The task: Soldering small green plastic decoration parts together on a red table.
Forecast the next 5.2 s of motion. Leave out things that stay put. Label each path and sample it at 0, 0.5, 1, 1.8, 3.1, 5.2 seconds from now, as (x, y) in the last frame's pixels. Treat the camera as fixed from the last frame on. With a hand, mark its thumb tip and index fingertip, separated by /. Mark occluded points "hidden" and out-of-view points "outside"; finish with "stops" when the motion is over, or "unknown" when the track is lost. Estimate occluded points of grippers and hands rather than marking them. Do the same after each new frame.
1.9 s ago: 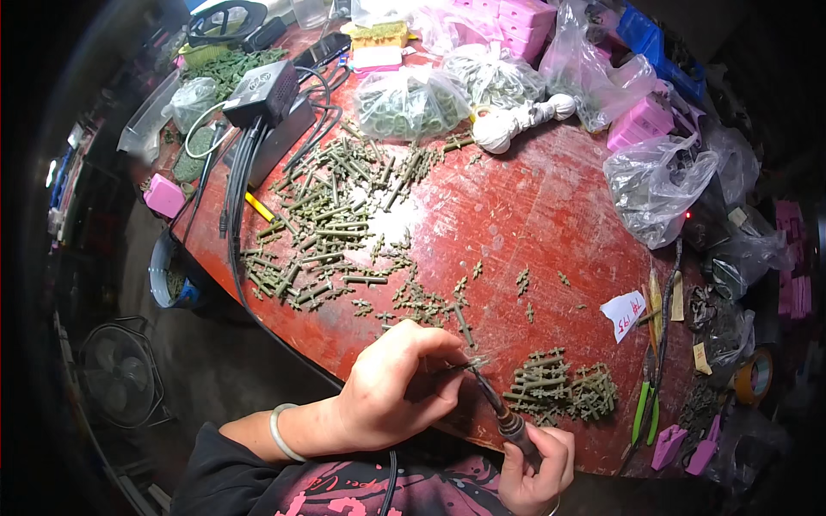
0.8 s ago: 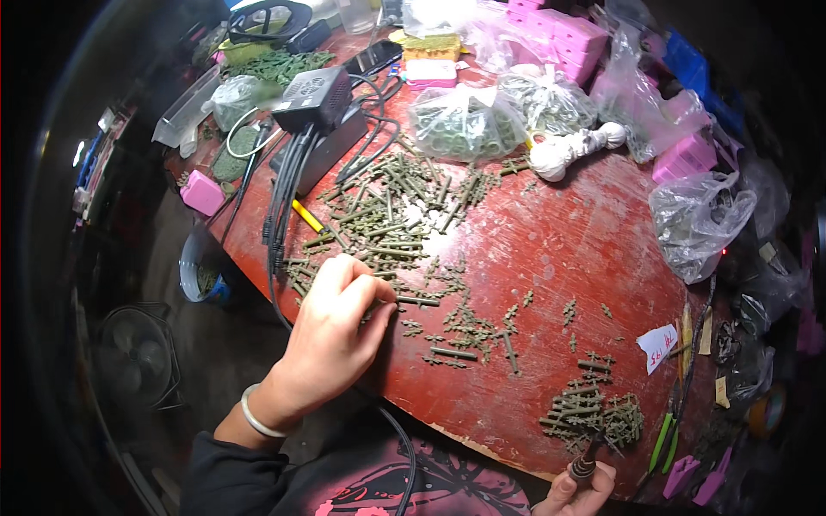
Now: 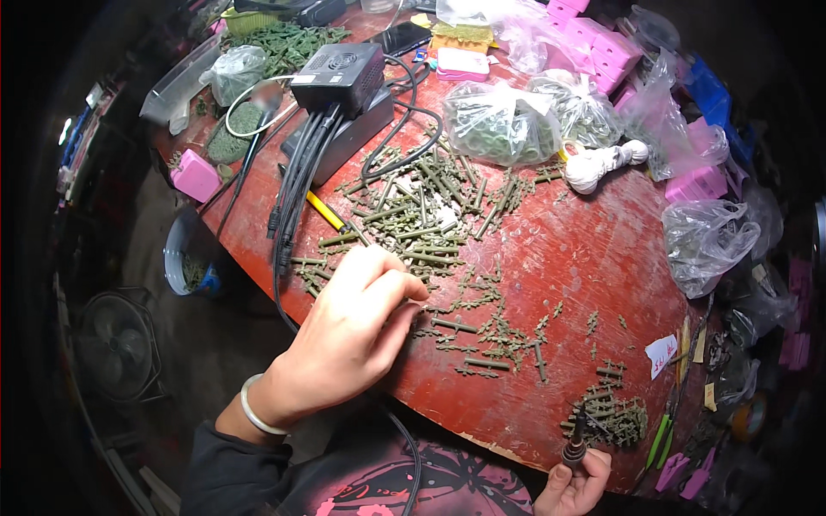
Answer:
soldering iron: (576, 448) (564, 443) (558, 442) (509, 413) hidden (527, 405)
green plastic sprig with stem: (453, 326) (450, 325) (434, 363) (448, 362) (449, 371) (434, 366)
left hand: (409, 314)/(422, 296) (427, 335)/(432, 314) (407, 383)/(416, 367) (414, 380)/(432, 362) (404, 382)/(428, 366) (408, 371)/(417, 353)
right hand: (557, 464)/(577, 449) (549, 458)/(569, 444) (542, 456)/(563, 443) (513, 430)/(529, 414) unknown

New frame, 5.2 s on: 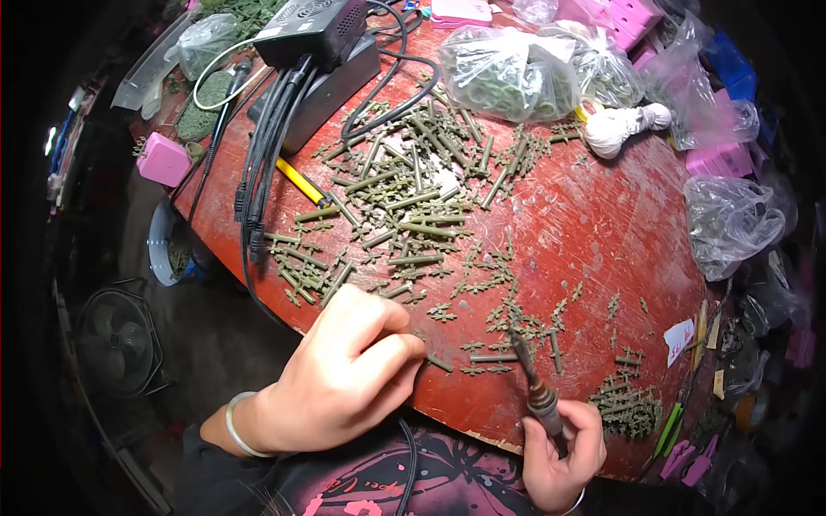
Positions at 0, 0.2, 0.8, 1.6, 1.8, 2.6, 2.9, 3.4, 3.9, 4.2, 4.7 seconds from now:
soldering iron: (541, 397) (540, 369) (521, 360) (542, 400) (554, 400) (557, 393) (558, 427) (546, 452) (543, 451) (562, 454) (565, 453)
green plastic sprig with stem: (438, 364) hidden hidden hidden hidden (414, 350) stops
green plastic sprig with stem: (490, 361) (490, 361) (490, 383) (508, 432) (518, 433) (511, 425) (493, 416) (489, 410) (491, 409) (486, 407) (507, 415)
left hand: (407, 365)/(417, 347) (428, 385)/(444, 364) (457, 390)/(458, 351) (467, 422)/(471, 408) (474, 419)/(483, 403) (480, 423)/(481, 399) (474, 401)/(467, 392) (469, 387)/(463, 387) (469, 385)/(460, 388) (471, 393)/(463, 386) (469, 393)/(491, 398)
right hand: (530, 417)/(554, 402) (526, 395)/(553, 379) (506, 395)/(541, 368) (512, 429)/(556, 407) (520, 429)/(563, 404) (514, 432)/(556, 403) (537, 449)/(559, 424) (543, 460)/(556, 447) (539, 459)/(555, 446) (546, 460)/(558, 447) (551, 462)/(563, 446)

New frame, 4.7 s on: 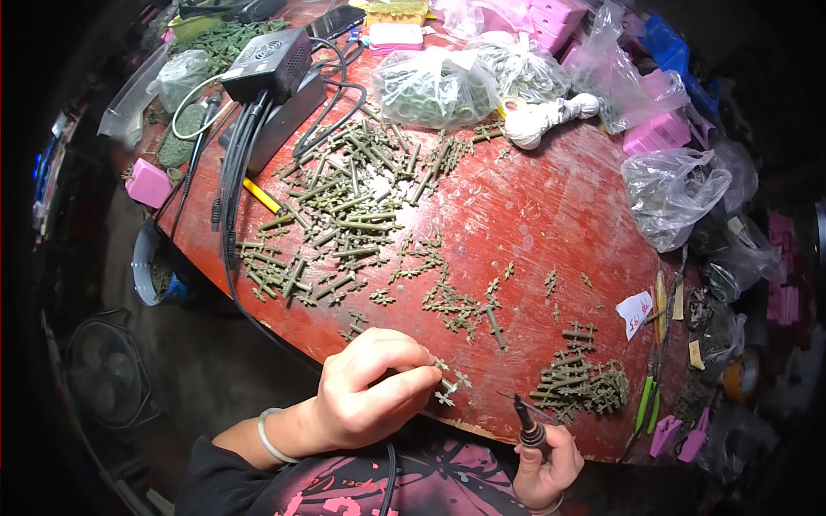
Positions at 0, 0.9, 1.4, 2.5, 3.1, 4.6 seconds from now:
soldering iron: (532, 433) (520, 431) (514, 430) (519, 431) stops
left hand: (422, 376)/(437, 374) (422, 373)/(437, 371) (420, 373)/(436, 370) (421, 372)/(438, 370) (441, 397)/(438, 366) (438, 399)/(435, 363)

